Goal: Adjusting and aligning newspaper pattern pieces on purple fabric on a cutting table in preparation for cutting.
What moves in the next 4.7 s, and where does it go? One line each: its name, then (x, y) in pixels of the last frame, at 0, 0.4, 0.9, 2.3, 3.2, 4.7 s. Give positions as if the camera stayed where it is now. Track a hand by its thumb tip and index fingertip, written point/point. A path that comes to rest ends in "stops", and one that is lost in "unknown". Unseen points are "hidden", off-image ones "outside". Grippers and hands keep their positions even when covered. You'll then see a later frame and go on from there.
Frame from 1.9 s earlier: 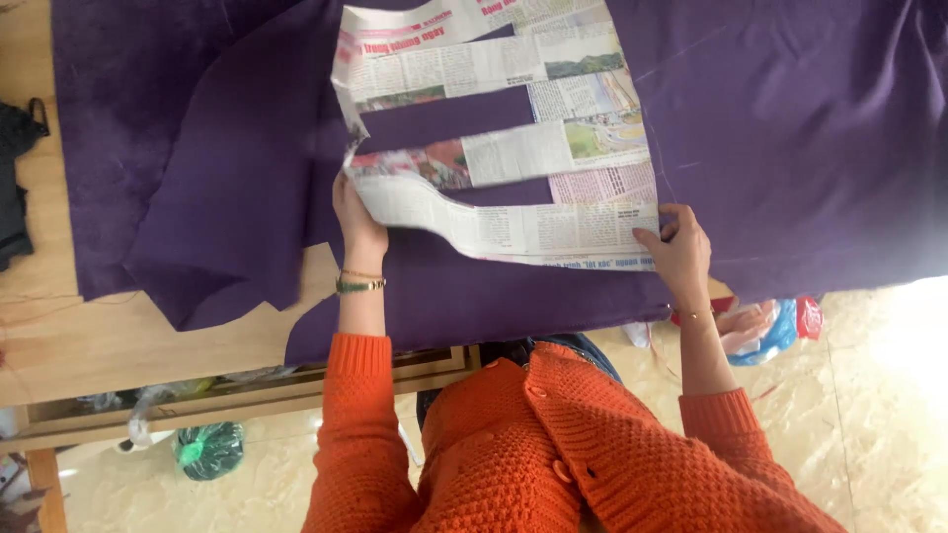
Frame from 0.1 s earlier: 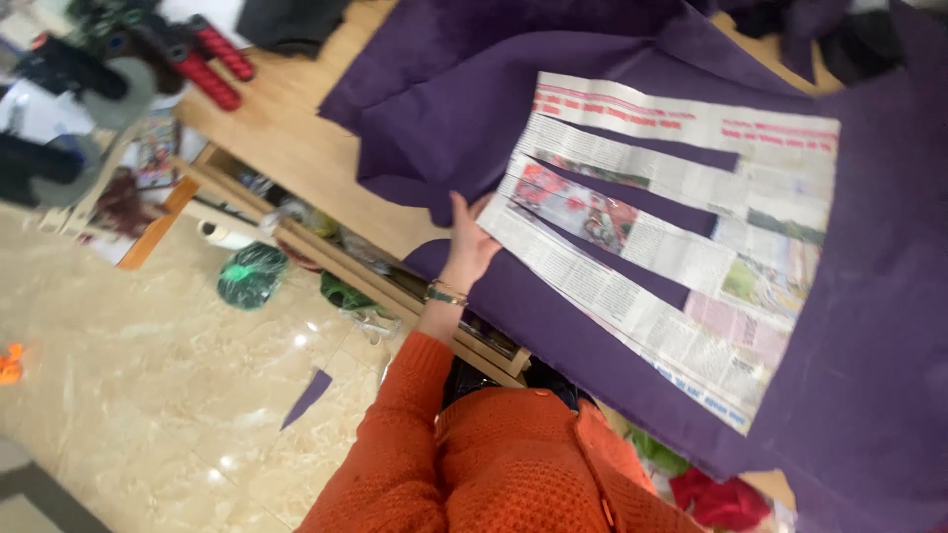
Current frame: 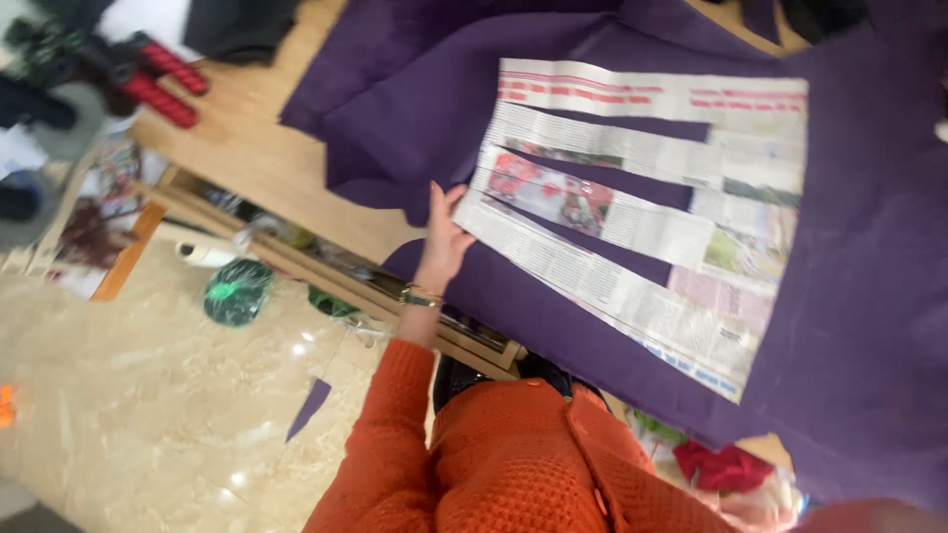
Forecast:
large purple fabric: (674, 192) (674, 192) (674, 192) (664, 176) (735, 200) (735, 200)
left hand: (433, 183)/(467, 186) (485, 196)/(466, 169) (497, 176)/(482, 142) (436, 76)/(435, 73) (528, 209)/(529, 166) (523, 206)/(510, 166)
right hand: (867, 278)/(866, 232) (732, 345)/(770, 338) (730, 348)/(759, 341) (759, 330)/(775, 317) (749, 329)/(769, 315) (732, 332)/(765, 312)

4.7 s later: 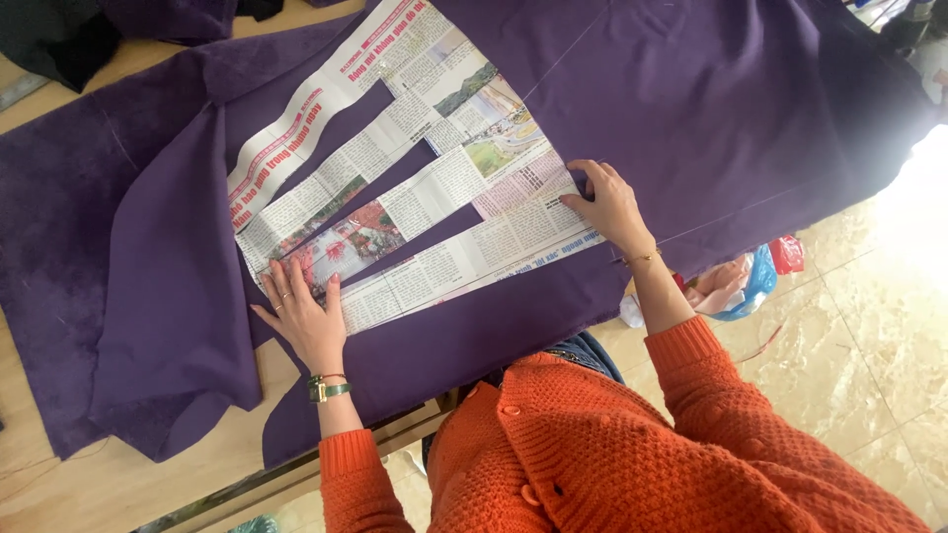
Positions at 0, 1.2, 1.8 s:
slashed newspaper pattern: (415, 181) (426, 183) (607, 124)
left hand: (337, 275)/(294, 259) (317, 285)/(291, 273) (453, 275)/(429, 256)
right hand: (565, 200)/(570, 165) (590, 182)/(595, 176) (780, 132)/(788, 124)

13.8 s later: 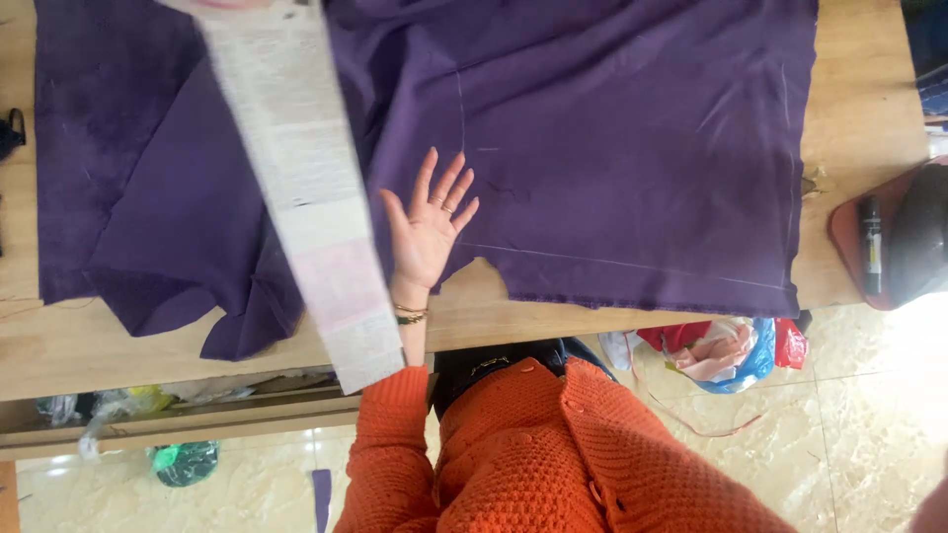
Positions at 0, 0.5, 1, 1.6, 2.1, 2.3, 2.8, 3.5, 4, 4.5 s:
slashed newspaper pattern: hidden (656, 126) (652, 181) (653, 182) (633, 189) (626, 192) (580, 202) (591, 209) (629, 201) (635, 199)
left hand: (383, 190)/(428, 153) (330, 205)/(385, 175) (398, 215)/(393, 207) (504, 143)/(487, 164) (493, 188)/(470, 191) (500, 202)/(488, 194) (502, 208)/(484, 190) (506, 210)/(496, 183) (489, 194)/(474, 174) (461, 192)/(464, 170)

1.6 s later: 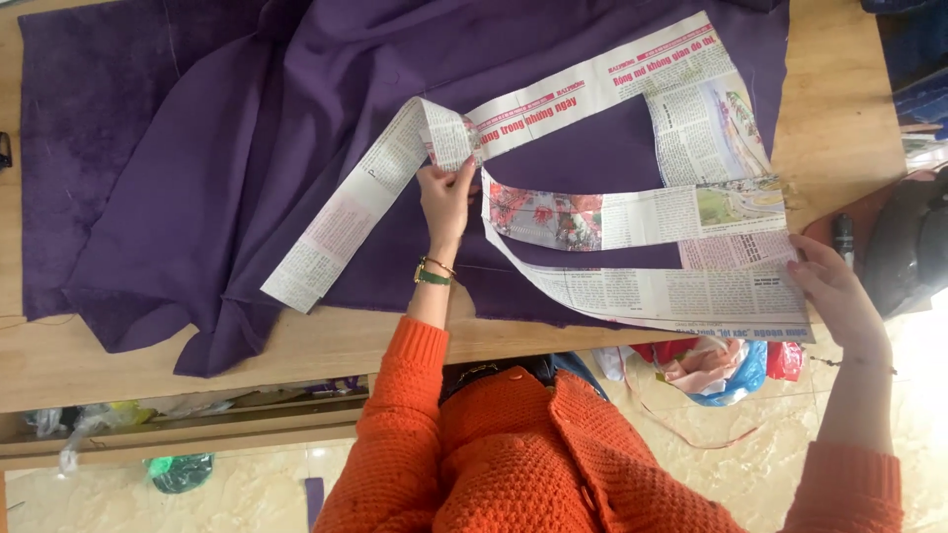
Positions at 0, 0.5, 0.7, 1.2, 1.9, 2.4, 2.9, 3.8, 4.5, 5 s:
slashed newspaper pattern: (622, 200) (601, 208) (596, 209) (549, 220) (560, 226) (591, 221) (603, 216) (580, 232) (575, 228) (564, 234)
left hand: (473, 162)/(458, 182) (461, 207)/(440, 210) (469, 221)/(459, 212) (470, 227)/(454, 209) (472, 230)/(462, 202) (458, 213)/(443, 193) (432, 210)/(436, 188) (419, 215)/(392, 189) (399, 223)/(388, 210) (408, 224)/(395, 216)
right hand: (791, 264)/(786, 241) (686, 183)/(679, 158) (487, 111)/(478, 114) (376, 135)/(391, 142) (414, 127)/(436, 168) (528, 109)/(503, 54) (677, 127)/(701, 102) (730, 215)/(748, 198) (692, 187)/(685, 172) (705, 153)/(706, 153)

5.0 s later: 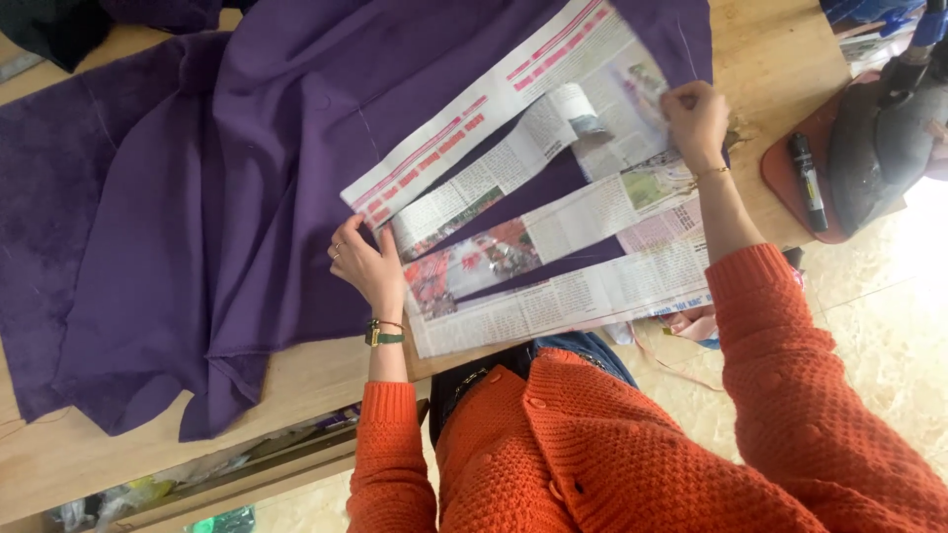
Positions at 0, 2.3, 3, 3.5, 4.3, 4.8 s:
slashed newspaper pattern: (541, 207) (579, 216) (579, 216) (579, 216) (566, 194) (681, 154)
large purple fabric: (363, 141) (395, 151) (399, 185) (407, 190) (409, 158) (409, 158)
left hand: (381, 229)/(366, 223) (403, 238)/(387, 223) (314, 103)/(303, 91) (318, 129)/(304, 105) (443, 294)/(430, 297) (481, 202)/(466, 191)
right hand: (664, 100)/(665, 100) outside (463, 55)/(446, 41) (474, 46)/(463, 22) (658, 80)/(674, 60) (848, 61)/(859, 77)

